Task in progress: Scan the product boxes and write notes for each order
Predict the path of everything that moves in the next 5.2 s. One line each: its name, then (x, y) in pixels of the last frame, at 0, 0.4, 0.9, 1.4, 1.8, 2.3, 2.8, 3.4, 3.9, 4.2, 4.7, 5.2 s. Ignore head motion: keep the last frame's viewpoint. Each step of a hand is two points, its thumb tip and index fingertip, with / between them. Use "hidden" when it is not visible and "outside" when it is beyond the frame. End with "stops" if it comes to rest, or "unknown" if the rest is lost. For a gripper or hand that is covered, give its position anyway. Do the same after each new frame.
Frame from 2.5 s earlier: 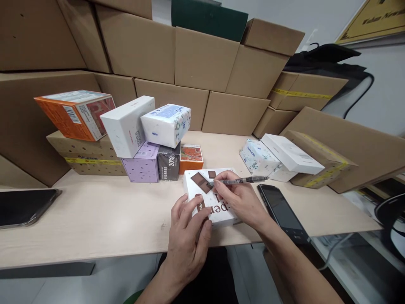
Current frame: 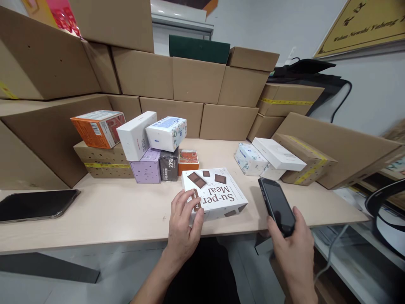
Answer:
white Super Meal box: (214, 192) (227, 189) (227, 191) (228, 191) (227, 190) (205, 191) (213, 192) (212, 191) (213, 190) (215, 199) (240, 157) (235, 152)
black handheld scanner: (277, 206) (216, 208) (211, 205) (212, 205) (212, 205) (226, 206) (266, 206) (265, 201) stops
left hand: (198, 210)/(202, 200) (192, 208)/(194, 192) (194, 209)/(195, 192) (193, 209)/(196, 191) (194, 209)/(194, 191) (195, 209)/(195, 192) (196, 209)/(196, 193) (193, 207)/(194, 192) (189, 212)/(193, 200) (182, 220)/(184, 203) (187, 213)/(181, 196) (192, 213)/(189, 195)
right hand: (269, 216)/(291, 206) (206, 227)/(227, 208) (201, 225)/(223, 206) (201, 225)/(223, 205) (200, 226)/(223, 207) (217, 224)/(242, 206) (261, 213)/(277, 202) (244, 202)/(238, 198) (243, 190)/(238, 189) (244, 197)/(233, 196) (249, 172)/(264, 159) (235, 160)/(256, 150)

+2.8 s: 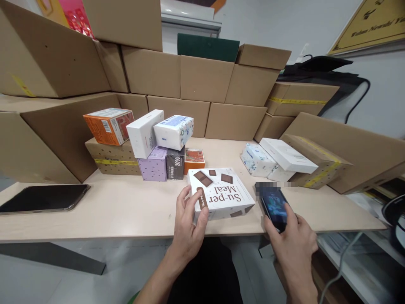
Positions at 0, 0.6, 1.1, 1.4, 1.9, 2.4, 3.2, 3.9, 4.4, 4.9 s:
white Super Meal box: (220, 192) (219, 191) (219, 189) (222, 199) (248, 157) (242, 152) stops
small orange box with colorful face: (194, 160) (194, 160) (194, 160) (194, 160) (194, 160) (194, 160) (203, 172) (214, 188) (220, 195) (215, 187)
left hand: (203, 208)/(202, 192) (199, 206)/(200, 191) (195, 210)/(200, 199) (189, 218)/(191, 202) (193, 212)/(188, 195) (198, 212)/(196, 194) (197, 207)/(192, 190) (202, 209)/(198, 189) (206, 213)/(202, 184) (203, 206)/(201, 184)
right hand: (268, 215)/(285, 205) (251, 203)/(245, 199) (251, 191)/(245, 190) (252, 198)/(240, 196) (257, 172)/(274, 159) (242, 160)/(264, 151) (202, 188)/(199, 166) (249, 194)/(244, 189) (236, 193)/(228, 188) (228, 195)/(223, 201)

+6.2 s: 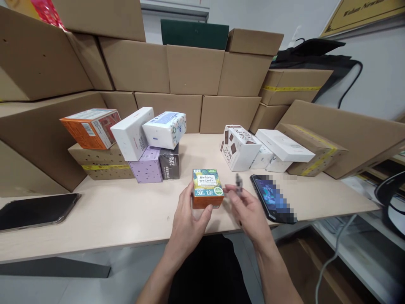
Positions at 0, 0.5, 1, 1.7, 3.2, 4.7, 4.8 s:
black handheld scanner: (273, 198) (273, 198) (273, 198) (273, 198) (273, 198) (217, 199) (217, 200)
black pen: hidden (262, 180) (234, 171) (229, 172) (227, 182) hidden hidden
small orange box with colorful face: (208, 187) (208, 187) (207, 185) (206, 185) (209, 187) (197, 188) (196, 188)
left hand: (208, 205)/(194, 181) (204, 208)/(206, 193) (206, 209)/(212, 195) (206, 208)/(211, 196) (202, 206)/(210, 193) (202, 207)/(201, 187) (201, 207)/(201, 187)

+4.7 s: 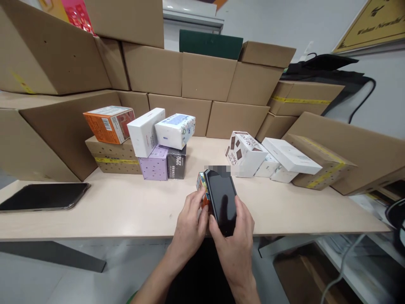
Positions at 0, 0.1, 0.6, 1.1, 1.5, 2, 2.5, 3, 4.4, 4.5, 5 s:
black handheld scanner: (222, 199) (222, 199) (222, 200) (223, 200) (249, 199) (270, 203) (272, 206) stops
small orange box with colorful face: (202, 187) (202, 187) (203, 188) (203, 186) (214, 189) (214, 188) (213, 189) (218, 158) (221, 157) stops
white and blue floral tissue pack: (175, 131) (175, 131) (175, 131) (175, 131) (175, 131) (175, 131) (175, 131) (175, 131) (199, 187) (198, 188) (203, 193)
left hand: (205, 207)/(206, 188) (205, 207)/(206, 187) (205, 207)/(207, 188) (205, 208)/(206, 186) (206, 208)/(207, 186) (206, 209)/(210, 191) (199, 212)/(206, 188) (199, 211)/(198, 187) (178, 197)/(170, 183) (178, 198)/(168, 183) (180, 202)/(171, 186)

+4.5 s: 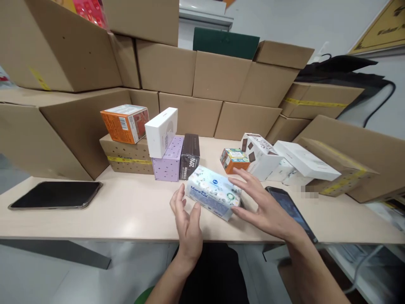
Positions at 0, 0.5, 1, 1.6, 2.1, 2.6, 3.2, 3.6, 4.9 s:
black pen: hidden hidden hidden hidden hidden (317, 187) (248, 165) (244, 166) (251, 198)
white and blue floral tissue pack: (214, 192) (218, 197) (217, 192) (219, 189) (218, 189) (223, 190) (220, 190) (219, 190) (223, 190)
left hand: (194, 201)/(182, 185) (197, 206)/(187, 189) (200, 201)/(189, 184) (202, 201)/(193, 184) (206, 203)/(192, 182) (215, 207)/(213, 188) stops
right hand: (234, 207)/(226, 182) (242, 198)/(242, 185) (238, 209)/(238, 195) (251, 196)/(241, 187) (246, 203)/(246, 207) (276, 181)/(275, 180) (227, 167)/(227, 175) (224, 168)/(225, 177) (247, 197)/(251, 201)

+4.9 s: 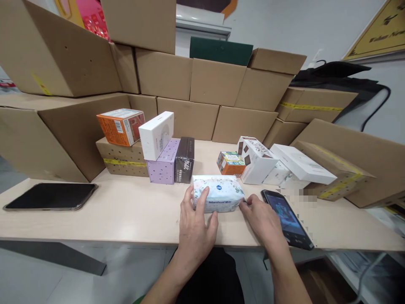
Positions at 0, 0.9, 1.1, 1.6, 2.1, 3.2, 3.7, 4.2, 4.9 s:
black handheld scanner: (287, 218) (284, 218) (297, 221) (229, 198) (227, 196) (226, 196) (232, 197) (288, 211) (291, 215)
white and blue floral tissue pack: (217, 193) (217, 193) (217, 194) (208, 192) (208, 192) (207, 192) (210, 193) (218, 193) (219, 193)
left hand: (210, 211)/(207, 189) (210, 212)/(206, 189) (211, 212)/(207, 189) (211, 210)/(204, 186) (212, 210)/(208, 183) (212, 209)/(210, 182) (214, 210)/(208, 182) (208, 208)/(206, 187) (202, 206)/(205, 190)
right hand: (242, 200)/(247, 204) (278, 222)/(301, 214) (281, 227)/(317, 218) (220, 209)/(245, 190) (220, 211)/(244, 191) (219, 211)/(243, 191) (225, 212)/(252, 192) (280, 217)/(307, 208) (233, 206)/(229, 176)

